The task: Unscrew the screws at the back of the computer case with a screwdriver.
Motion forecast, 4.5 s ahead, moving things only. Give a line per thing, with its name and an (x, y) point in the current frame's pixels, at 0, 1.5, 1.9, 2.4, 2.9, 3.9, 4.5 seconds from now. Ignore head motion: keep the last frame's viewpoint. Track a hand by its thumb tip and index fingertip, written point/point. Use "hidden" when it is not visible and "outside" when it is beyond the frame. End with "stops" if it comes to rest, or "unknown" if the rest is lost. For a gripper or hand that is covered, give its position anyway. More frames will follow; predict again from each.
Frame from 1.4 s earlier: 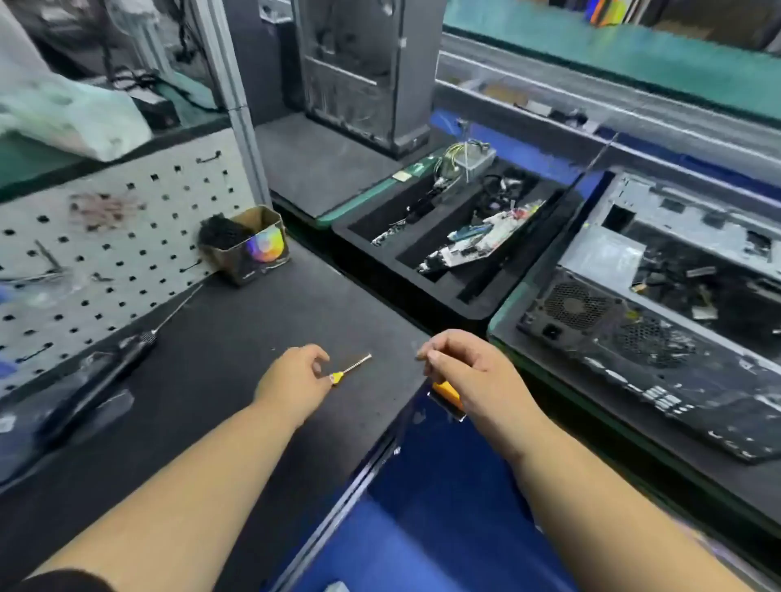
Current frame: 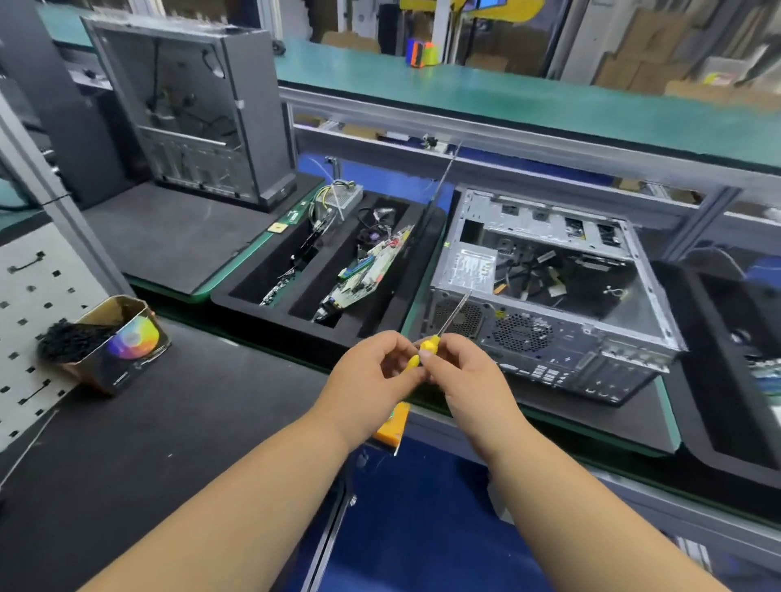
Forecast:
yellow and black screwdriver: (431, 344) (646, 323) (673, 320) (685, 325) (667, 345) (651, 369) (647, 369)
open metal computer case: (549, 293) (563, 277) (570, 276) (587, 278) (588, 276) (581, 280) (580, 281)
left hand: (426, 368)/(419, 365) (513, 318)/(519, 295) (544, 318)/(541, 303) (569, 326)/(571, 305) (608, 336)/(617, 309) (607, 331)/(615, 313) (610, 326)/(616, 310)
right hand: (420, 352)/(415, 356) (630, 344)/(637, 335) (656, 340)/(660, 332) (684, 332)/(697, 328) (670, 354)/(672, 346) (656, 373)/(657, 374) (653, 373)/(650, 376)

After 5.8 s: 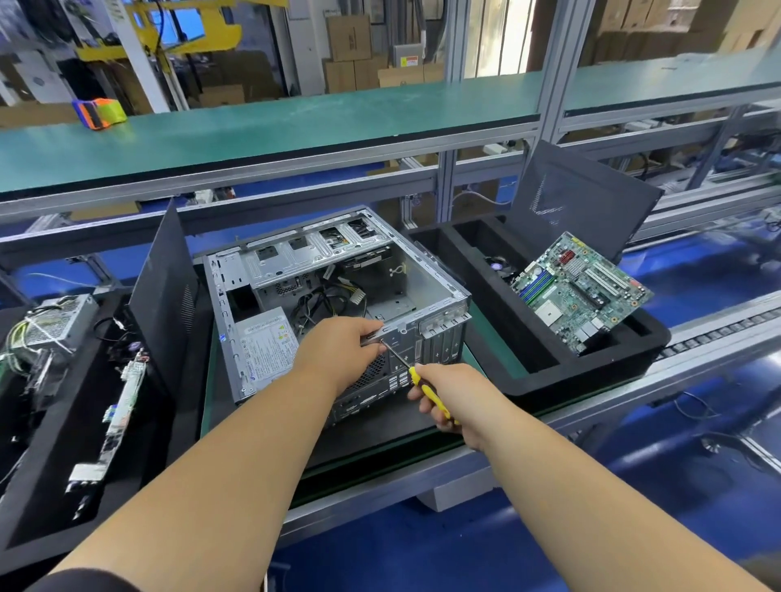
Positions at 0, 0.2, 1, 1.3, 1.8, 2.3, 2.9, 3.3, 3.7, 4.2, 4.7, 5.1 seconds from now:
yellow and black screwdriver: (419, 381) (419, 379) (409, 360) (408, 345) (404, 343) (406, 345) (409, 342) (412, 351) (413, 348) (411, 340) (408, 353) (411, 342)
open metal computer case: (334, 309) (335, 308) (332, 301) (330, 291) stops
left hand: (381, 342)/(378, 318) (381, 342)/(378, 317) (378, 331)/(371, 331) (374, 319)/(365, 324) (372, 322)/(375, 298) (367, 328)/(386, 329) (387, 316)/(391, 319) (386, 321)/(390, 322) (387, 320)/(392, 318) (392, 315)/(396, 322) (390, 321)/(394, 324) (387, 323)/(399, 320)
right hand: (416, 366)/(412, 395) (415, 369)/(409, 396) (412, 359)/(410, 384) (407, 342)/(420, 366) (407, 337)/(404, 359) (406, 336)/(395, 356) (404, 341)/(418, 344) (409, 339)/(392, 359) (408, 340)/(399, 356) (409, 341)/(412, 350) (405, 343)/(393, 363) (408, 346)/(422, 350)

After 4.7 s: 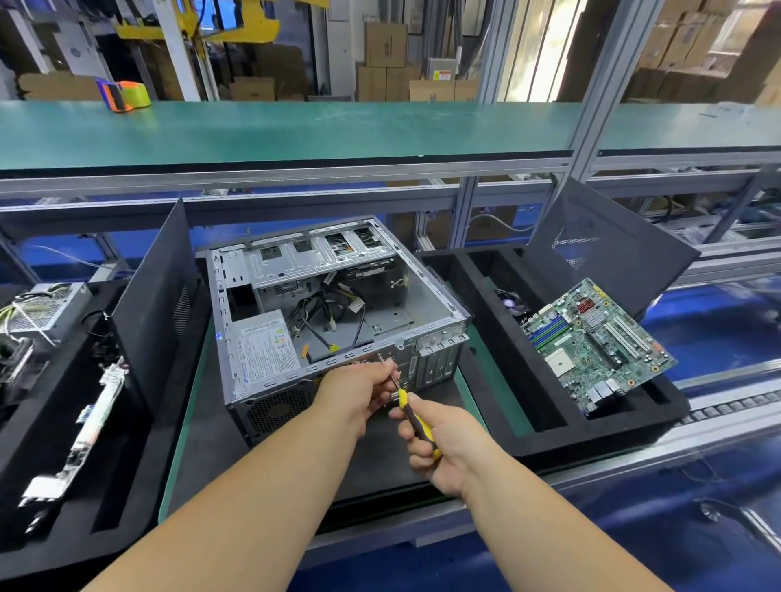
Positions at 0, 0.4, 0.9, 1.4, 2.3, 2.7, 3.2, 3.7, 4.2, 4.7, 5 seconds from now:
yellow and black screwdriver: (408, 406) (413, 395) (409, 407) (407, 396) (411, 393) (408, 393) (410, 397) (410, 394) (436, 386) (511, 365) (537, 368)
left hand: (392, 364)/(396, 369) (389, 365)/(402, 365) (387, 365)/(399, 368) (372, 351)/(371, 325) (371, 357)/(378, 347) (376, 360)/(389, 366) (381, 356)/(386, 358) (382, 350)/(387, 357) (388, 355)/(397, 358) (479, 375)/(489, 383) (480, 380)/(493, 386)
right hand: (406, 394)/(390, 417) (408, 399)/(423, 406) (409, 394)/(391, 416) (405, 401)/(407, 415) (405, 393)/(415, 406) (411, 391)/(415, 406) (422, 395)/(410, 402) (409, 398)/(413, 394) (438, 385)/(433, 387) (479, 381)/(480, 377) (519, 376)/(527, 385)

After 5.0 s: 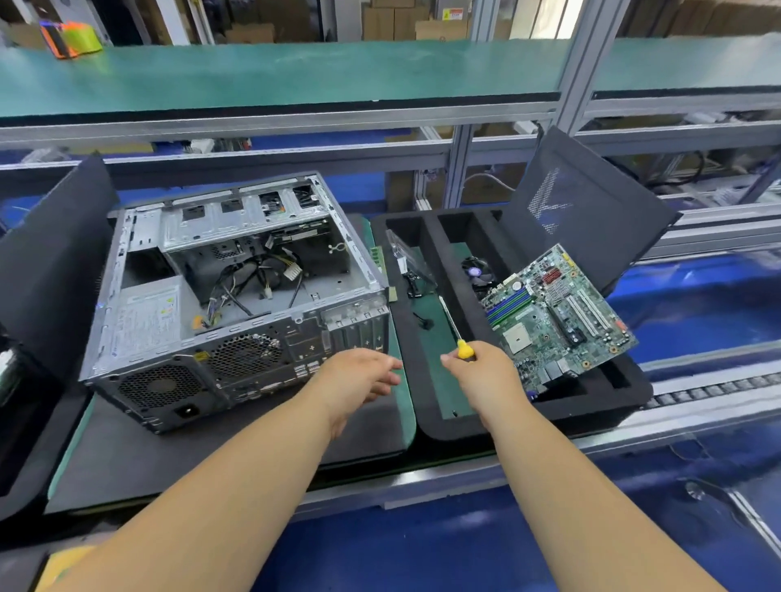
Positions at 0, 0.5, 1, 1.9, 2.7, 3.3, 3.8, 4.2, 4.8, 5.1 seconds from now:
yellow and black screwdriver: (463, 347) (468, 334) (331, 330) (215, 399) (222, 398) (215, 398) (216, 404) (219, 403) (208, 408) (209, 406)
left hand: (389, 358)/(404, 365) (386, 352)/(405, 350) (272, 345)/(284, 338) (187, 359)/(205, 314) (200, 347)/(208, 325) stops
right hand: (443, 354)/(448, 365) (456, 344)/(464, 355) (332, 345)/(331, 352) (213, 405)/(204, 414) (221, 407)/(214, 420) (216, 403)/(206, 408) (215, 403)/(198, 412) (221, 400)/(201, 413) (211, 396)/(185, 428) (193, 403)/(202, 418)

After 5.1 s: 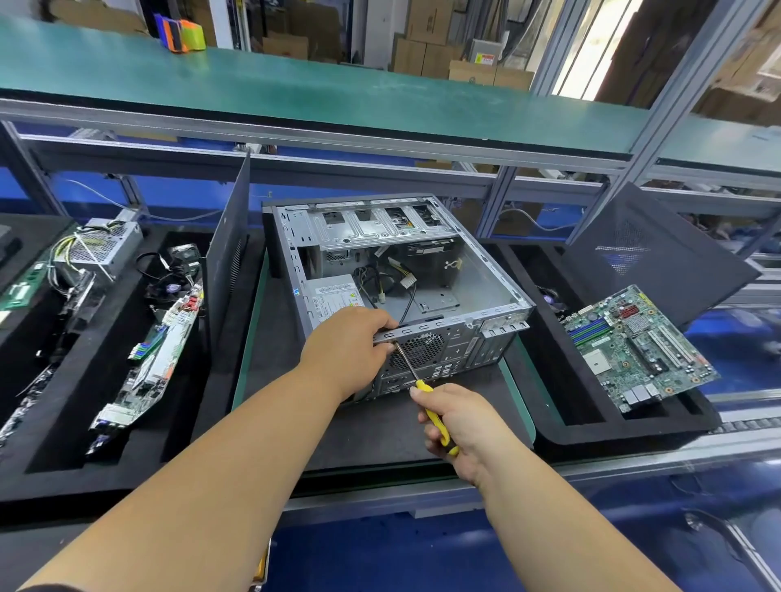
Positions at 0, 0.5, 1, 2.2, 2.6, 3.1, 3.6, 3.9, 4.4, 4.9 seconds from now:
yellow and black screwdriver: (425, 391) (424, 394) (424, 391) (425, 387) (424, 388) (424, 397) (422, 382) (412, 366) (425, 396) (426, 399)
right hand: (408, 387)/(419, 400) (426, 385)/(411, 404) (418, 386)/(420, 397) (419, 387)/(433, 381) (413, 388)/(418, 403) (413, 382)/(408, 401) (421, 386)/(429, 383) (423, 396)/(426, 375) (410, 410)/(390, 400) (424, 392)/(396, 409)

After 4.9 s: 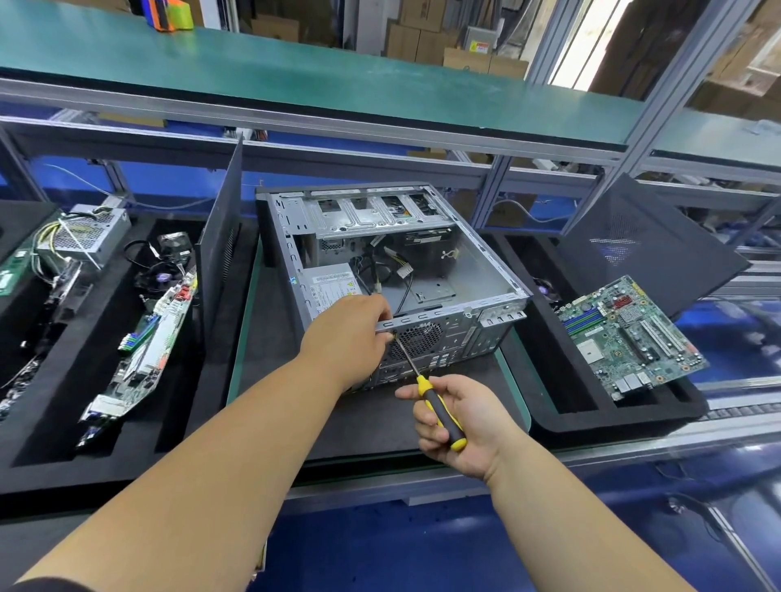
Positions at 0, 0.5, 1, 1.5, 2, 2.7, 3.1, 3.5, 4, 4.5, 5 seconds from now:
yellow and black screwdriver: (426, 388) (425, 387) (425, 386) (424, 373) (425, 373) (428, 381) (424, 373) (418, 358) (430, 382) (422, 387) (423, 369)
right hand: (424, 381)/(396, 398) (421, 379)/(394, 393) (419, 374)/(396, 390) (417, 374)/(426, 397) (418, 376)/(424, 377) (421, 369)/(406, 382) (417, 372)/(413, 391) (431, 374)/(427, 363) (413, 364)/(406, 384) (420, 369)/(407, 392) (422, 369)/(427, 371)

